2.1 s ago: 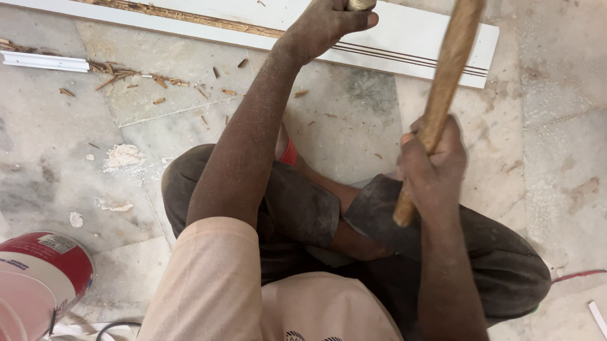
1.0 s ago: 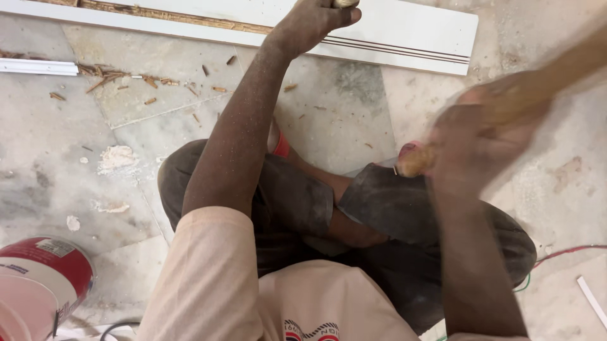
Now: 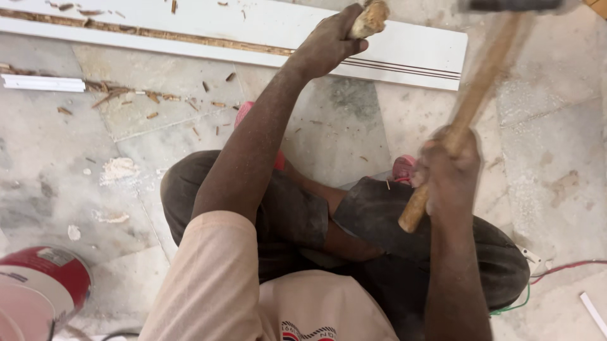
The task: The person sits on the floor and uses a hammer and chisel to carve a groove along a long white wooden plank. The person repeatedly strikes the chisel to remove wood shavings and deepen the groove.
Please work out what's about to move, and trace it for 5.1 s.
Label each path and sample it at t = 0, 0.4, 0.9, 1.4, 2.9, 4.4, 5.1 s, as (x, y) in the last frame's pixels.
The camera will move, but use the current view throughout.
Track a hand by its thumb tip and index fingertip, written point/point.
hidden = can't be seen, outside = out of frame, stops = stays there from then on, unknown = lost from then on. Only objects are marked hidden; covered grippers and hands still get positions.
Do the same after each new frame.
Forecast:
ball-peen hammer with wooden handle: (471, 104) (469, 123) (464, 127) (512, 116) (448, 118) (477, 106) (423, 125)
chisel with worn pale handle: (345, 36) (356, 46) (359, 51) (360, 41) (352, 55) (349, 51) (345, 50)
left hand: (367, 45)/(364, 16) (380, 57)/(380, 37) (378, 59)/(384, 41) (382, 49)/(381, 27) (373, 60)/(374, 44) (366, 58)/(369, 42) (360, 59)/(364, 42)
right hand: (424, 145)/(430, 139) (420, 155)/(424, 149) (431, 160)/(433, 153) (460, 163)/(464, 149) (413, 150)/(417, 142) (434, 150)/(440, 139) (401, 152)/(404, 146)

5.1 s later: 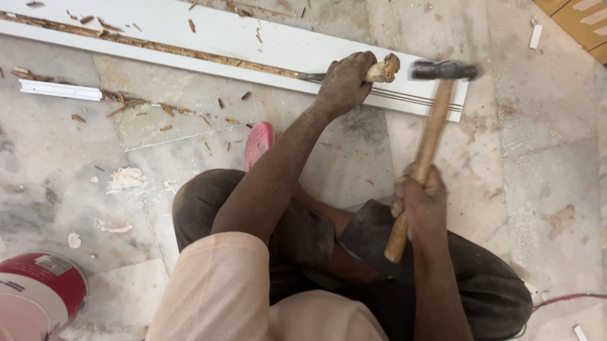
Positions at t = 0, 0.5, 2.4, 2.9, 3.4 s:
ball-peen hammer with wooden handle: (426, 154) (419, 156) (413, 159) (435, 128) (562, 242)
left hand: (366, 83)/(372, 68) (362, 84)/(369, 72) (363, 74)/(355, 73) (370, 74)/(359, 67) (368, 71)/(362, 68)
right hand: (403, 178)/(407, 172) (391, 173)/(396, 167) (392, 181)/(394, 176) (408, 161)/(414, 157) (467, 186)/(473, 181)

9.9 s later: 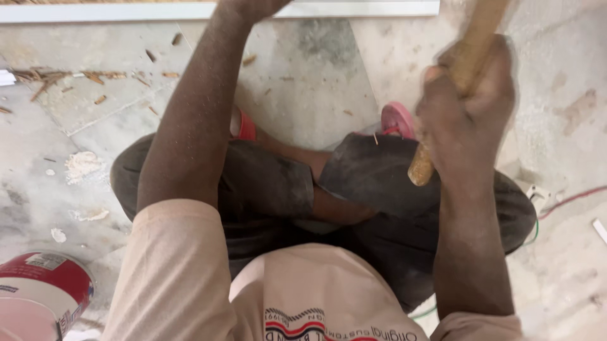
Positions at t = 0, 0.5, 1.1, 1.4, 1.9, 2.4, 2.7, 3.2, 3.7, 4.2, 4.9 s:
ball-peen hammer with wooden handle: (484, 24) (438, 53) (430, 71) (478, 53) (475, 43) (399, 76) (437, 55) (385, 74) (412, 73) (412, 74) (432, 39)
right hand: (420, 85)/(429, 74) (388, 97)/(390, 91) (401, 102)/(404, 99) (427, 91)/(433, 86) (407, 91)/(414, 83) (385, 102)/(388, 95) (388, 92)/(394, 86) (369, 99)/(371, 95) (390, 95)/(392, 93) (390, 97)/(392, 93) (394, 83)/(396, 74)

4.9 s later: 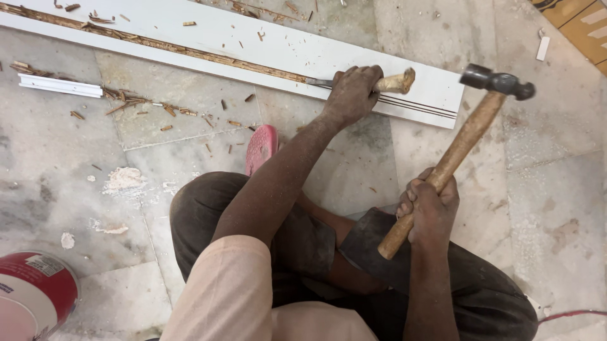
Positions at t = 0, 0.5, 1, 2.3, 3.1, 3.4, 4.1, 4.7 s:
ball-peen hammer with wooden handle: (453, 159) (426, 160) (456, 159) (456, 156) (423, 164) (428, 165) (437, 154) (395, 165)
chisel with worn pale handle: (363, 83) (359, 82) (352, 83) (352, 83) (346, 82) (347, 81) (345, 78) (331, 49)
left hand: (375, 92)/(377, 80) (370, 92)/(373, 80) (362, 95)/(367, 83) (359, 94)/(364, 83) (356, 93)/(360, 83) (355, 93)/(359, 82) (353, 90)/(356, 81) (361, 50)/(353, 56)
right hand: (417, 182)/(420, 176) (403, 182)/(406, 177) (416, 181)/(420, 175) (413, 176)/(418, 172) (399, 185)/(401, 180) (403, 185)/(407, 180) (394, 178)/(399, 170) (377, 178)/(380, 175)

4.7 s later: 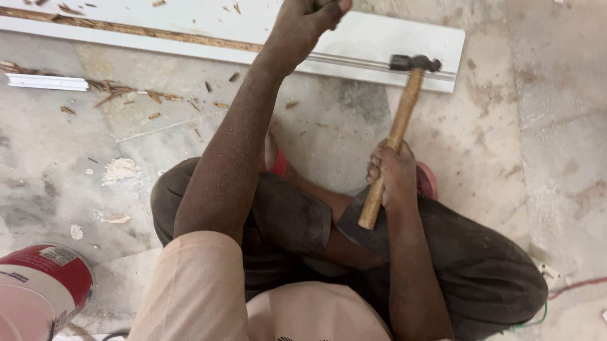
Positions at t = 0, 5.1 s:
ball-peen hammer with wooden handle: (397, 133) (457, 117)
left hand: (344, 1)/(339, 10) (341, 39)/(340, 43)
right hand: (378, 148)/(382, 145) (414, 145)/(419, 142)

